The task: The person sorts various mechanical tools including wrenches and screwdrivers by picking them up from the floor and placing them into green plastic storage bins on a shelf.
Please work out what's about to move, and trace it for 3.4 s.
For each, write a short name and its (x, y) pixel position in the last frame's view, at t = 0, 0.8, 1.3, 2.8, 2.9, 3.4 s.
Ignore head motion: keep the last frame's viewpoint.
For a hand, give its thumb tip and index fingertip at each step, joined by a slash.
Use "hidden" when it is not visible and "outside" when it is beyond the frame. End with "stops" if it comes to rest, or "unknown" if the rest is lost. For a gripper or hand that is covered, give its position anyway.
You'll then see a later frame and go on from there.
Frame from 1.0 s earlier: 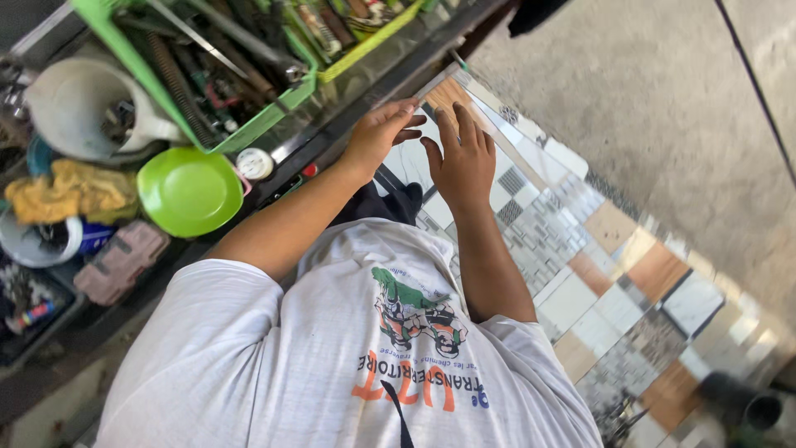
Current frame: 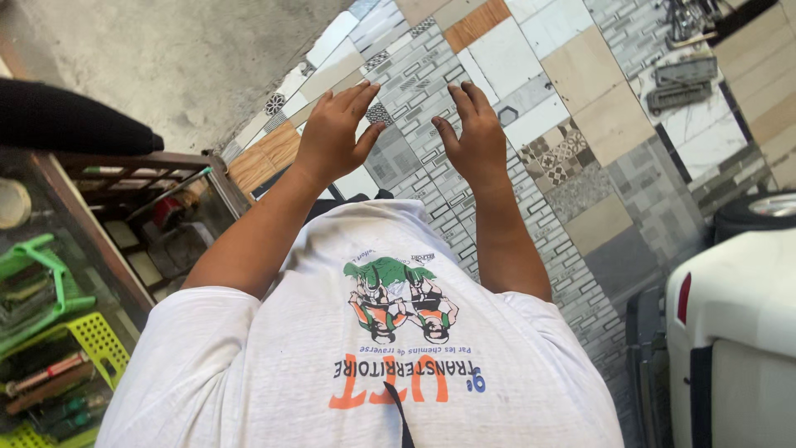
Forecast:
left hand: (383, 126)/(377, 85) outside outside outside outside outside
right hand: (435, 121)/(452, 86) (560, 26)/(592, 9) outside outside outside outside

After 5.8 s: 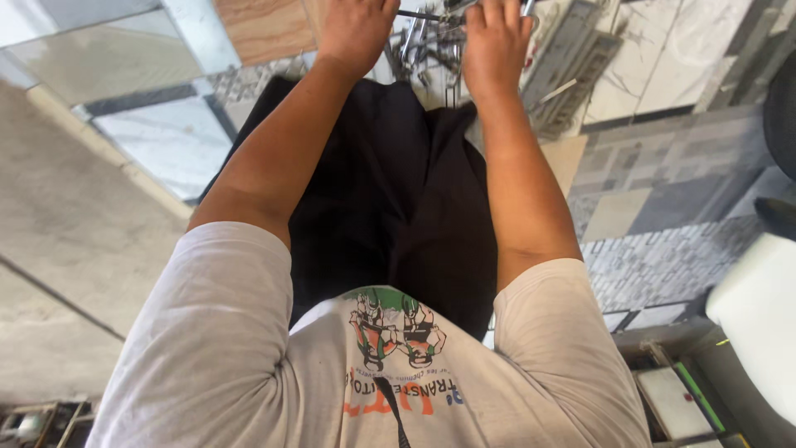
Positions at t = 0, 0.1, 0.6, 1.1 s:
thin dark rod-shaped tool with metal fittings: (430, 17) (451, 39) outside hidden
left hand: (379, 24)/(388, 6) (385, 40)/(392, 21) outside unknown
right hand: (472, 26)/(471, 16) (497, 49)/(496, 36) (741, 446)/outside unknown

